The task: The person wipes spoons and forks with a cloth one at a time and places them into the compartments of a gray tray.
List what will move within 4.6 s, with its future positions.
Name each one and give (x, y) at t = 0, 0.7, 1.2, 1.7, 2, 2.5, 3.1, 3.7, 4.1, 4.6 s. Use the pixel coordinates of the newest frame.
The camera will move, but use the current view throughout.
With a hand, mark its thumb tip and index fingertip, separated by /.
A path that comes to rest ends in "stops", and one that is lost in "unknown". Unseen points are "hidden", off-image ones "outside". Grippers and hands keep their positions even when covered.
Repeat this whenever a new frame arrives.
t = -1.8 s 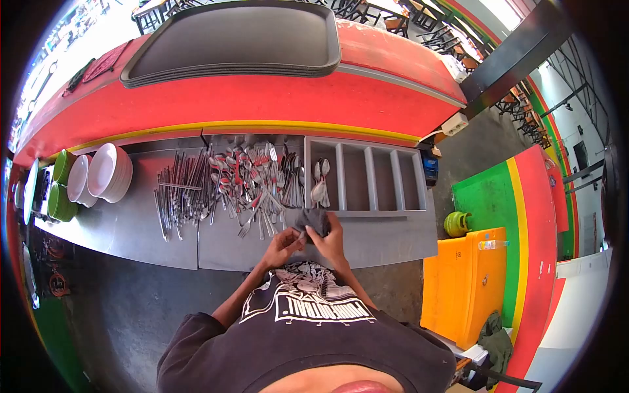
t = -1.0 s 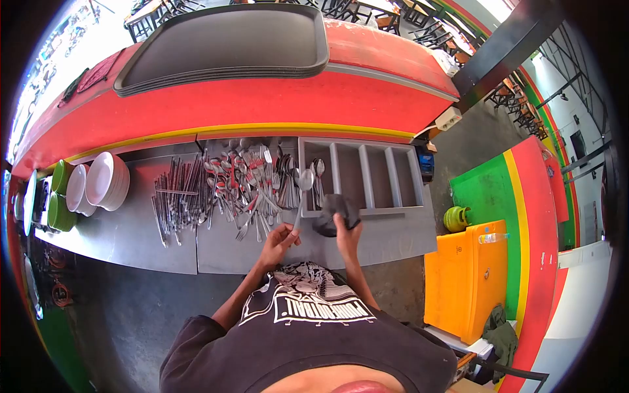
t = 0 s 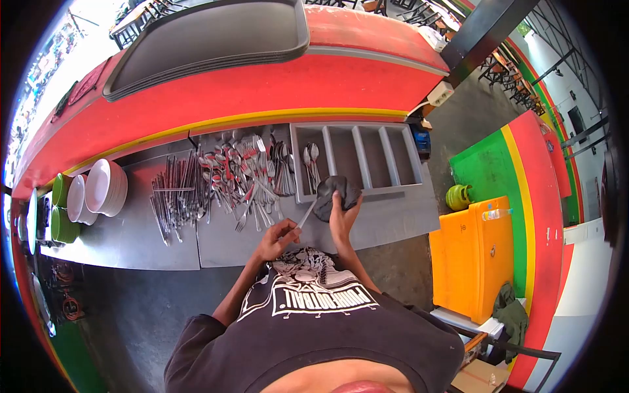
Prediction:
dark gray cloth: (334, 195) (315, 229) (319, 235) (329, 233) (339, 226) (359, 222) (366, 240) (419, 244) (396, 259) (391, 263)
metal spoon: (314, 205) (302, 210) (312, 219) (321, 219) (328, 231) (332, 226) (361, 233) (401, 267) (377, 246) (378, 247)
left hand: (297, 232)/(298, 234) (297, 238)/(299, 250) (306, 247)/(307, 260) (316, 248)/(320, 256) (319, 260)/(319, 268) (320, 256)/(323, 262) (353, 264)/(353, 267) (395, 291)/(392, 296) (383, 277)/(384, 281) (378, 276)/(380, 282)
right hand: (338, 191)/(349, 188) (306, 232)/(305, 225) (310, 239)/(309, 239) (316, 237)/(318, 235) (330, 223)/(334, 218) (367, 212)/(369, 206) (357, 238)/(359, 234) (425, 232)/(423, 227) (391, 259)/(389, 246) (393, 262)/(378, 254)

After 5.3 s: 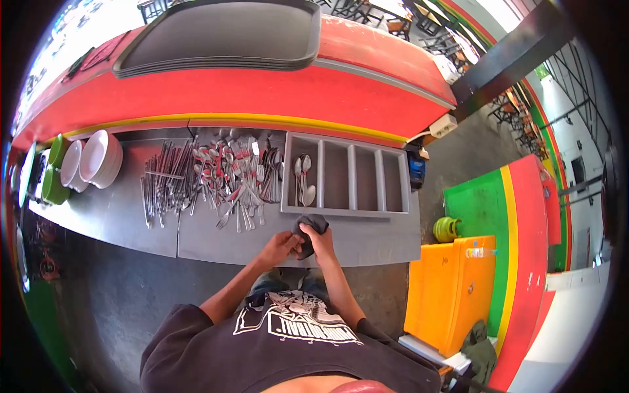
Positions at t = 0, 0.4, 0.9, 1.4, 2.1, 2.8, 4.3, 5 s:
dark gray cloth: (310, 232) (312, 234) (317, 249) (302, 252) (317, 268) (301, 246) (332, 237) (322, 244)
metal spoon: (303, 213) (296, 198) (298, 184) hidden hidden hidden hidden hidden
metal spoon: hidden hidden hidden hidden (273, 185) (256, 206) (289, 229) (305, 254)
left hand: (297, 237)/(302, 242) (298, 213)/(302, 221) (297, 222)/(295, 238) (287, 214)/(276, 210) (281, 208)/(277, 208) (262, 231)/(268, 231) (278, 262)/(274, 265) (287, 279)/(284, 281)
right hand: (303, 226)/(304, 225) (310, 224)/(313, 219) (319, 240)/(321, 236) (300, 243)/(302, 238) (321, 259)/(323, 254) (296, 243)/(299, 238) (332, 233)/(339, 230) (316, 238)/(328, 236)

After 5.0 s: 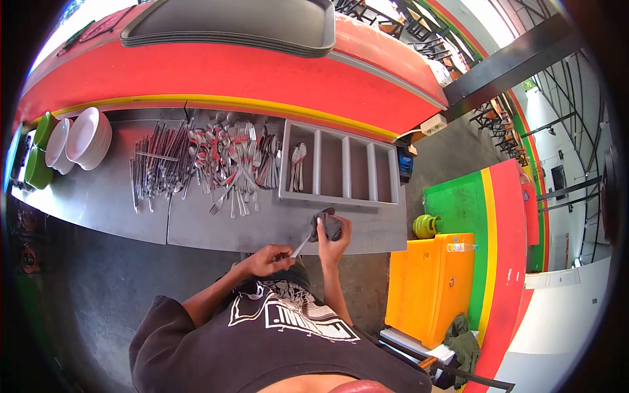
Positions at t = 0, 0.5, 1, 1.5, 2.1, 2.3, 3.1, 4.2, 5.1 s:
dark gray cloth: (326, 226) (347, 230) (305, 235) (333, 228) (313, 248) (310, 245) (309, 237) (322, 226) (315, 225)
metal spoon: (310, 236) (308, 226) (306, 212) (313, 236) (317, 225) (314, 222) (306, 217) (311, 224) (284, 213)
left hand: (291, 262)/(287, 264) (290, 250)/(287, 255) (287, 244)/(286, 246) (289, 262)/(285, 264) (293, 248)/(289, 259) (289, 244)/(290, 256) (293, 247)/(293, 252) (299, 254)/(296, 256) (273, 242)/(272, 240)
right hand: (321, 221)/(332, 219) (348, 223)/(354, 222) (297, 231)/(307, 226) (333, 218)/(343, 220) (315, 242)/(309, 234) (304, 242)/(305, 234) (298, 238)/(303, 234) (314, 219)/(319, 220) (315, 215)/(318, 215)

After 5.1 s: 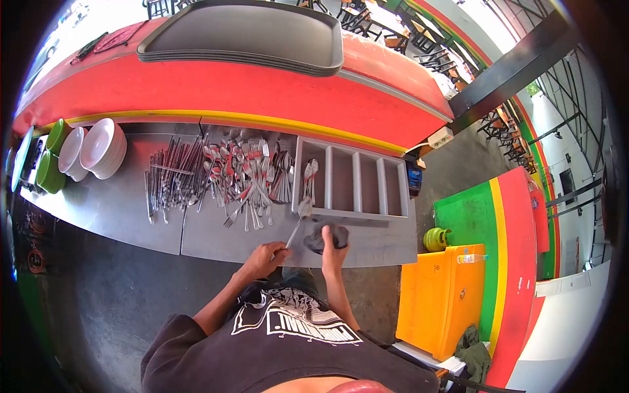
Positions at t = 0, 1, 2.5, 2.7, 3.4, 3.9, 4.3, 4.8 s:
dark gray cloth: (327, 238) (323, 239) (320, 247) (323, 247) (317, 247) (318, 253) (317, 250) (329, 243)
metal spoon: (297, 226) (311, 235) (324, 225) (327, 226) (306, 205) (310, 183) hidden hidden
left hand: (286, 254)/(286, 252) (293, 266)/(292, 263) (307, 243)/(308, 256) (311, 241)/(313, 254) (306, 223)/(306, 227) (307, 225)/(308, 234) (293, 235)/(294, 242) (295, 223)/(284, 217)
right hand: (327, 227)/(330, 228) (317, 228)/(327, 230) (318, 235)/(315, 238) (321, 235)/(320, 239) (314, 237)/(313, 238) (317, 240)/(315, 242) (326, 234)/(321, 238) (331, 227)/(330, 229)

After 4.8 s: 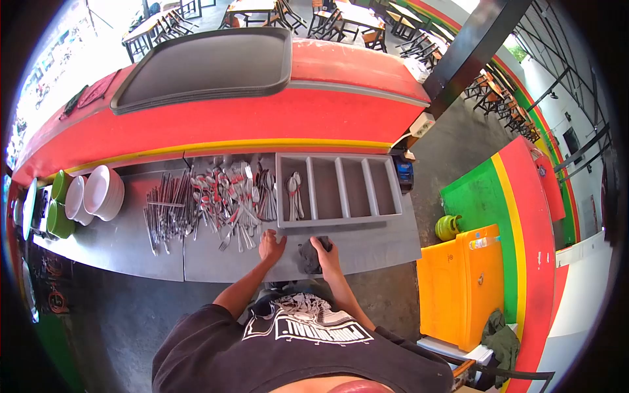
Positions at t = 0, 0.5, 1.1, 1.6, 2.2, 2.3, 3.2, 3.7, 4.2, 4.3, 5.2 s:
dark gray cloth: (313, 254) (324, 251) (311, 235) (295, 236) (331, 222) (331, 222) (320, 230) (315, 242) (330, 229) stops
metal spoon: hidden (269, 206) (267, 218) (289, 218) (317, 230) (317, 229) (288, 209) (314, 224) (317, 237) (318, 237) (302, 214)
left hand: (285, 238)/(274, 233) (283, 227)/(277, 224) (272, 240)/(273, 241) (290, 246)/(289, 240) (308, 254)/(307, 248) (308, 254)/(307, 248) (289, 237)/(288, 236) (302, 251)/(302, 247) (305, 262)/(304, 256) (305, 262)/(304, 257) (292, 243)/(296, 240)
right hand: (313, 239)/(313, 240) (324, 234)/(325, 236) (311, 228)/(310, 221) (289, 241)/(294, 228) (326, 217)/(335, 212) (327, 217)/(337, 212) (315, 230)/(321, 220) (309, 238)/(316, 228) (324, 224)/(334, 219) (325, 223)/(336, 218) (330, 223)/(333, 214)

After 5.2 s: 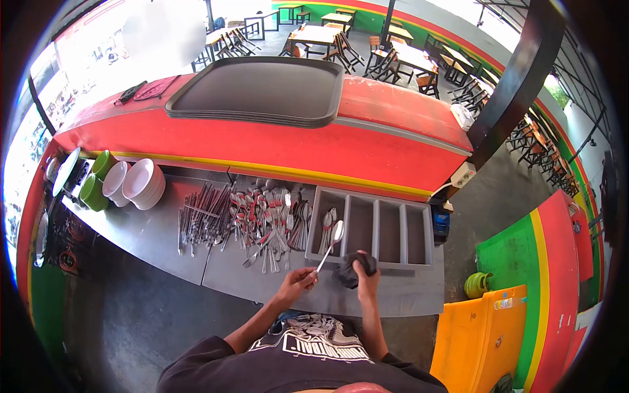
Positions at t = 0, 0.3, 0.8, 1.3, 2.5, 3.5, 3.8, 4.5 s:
dark gray cloth: (356, 268) (339, 276) (343, 271) (350, 268) (346, 272) (359, 268) (357, 268) (352, 274)
metal spoon: (329, 249) (344, 256) (345, 258) (340, 265) (341, 266) (332, 234) (332, 234) hidden
left hand: (313, 274)/(318, 273) (320, 279)/(323, 285) (327, 280)/(328, 286) (326, 285)/(332, 284) (320, 287)/(325, 289) (316, 263)/(317, 261) (320, 264)/(322, 259) (323, 276)/(321, 268)
right hand: (355, 262)/(360, 254) (336, 272)/(335, 262) (339, 266)/(340, 263) (349, 259)/(353, 259) (343, 265)/(354, 260) (356, 264)/(365, 260) (353, 267)/(366, 260) (348, 272)/(358, 265)

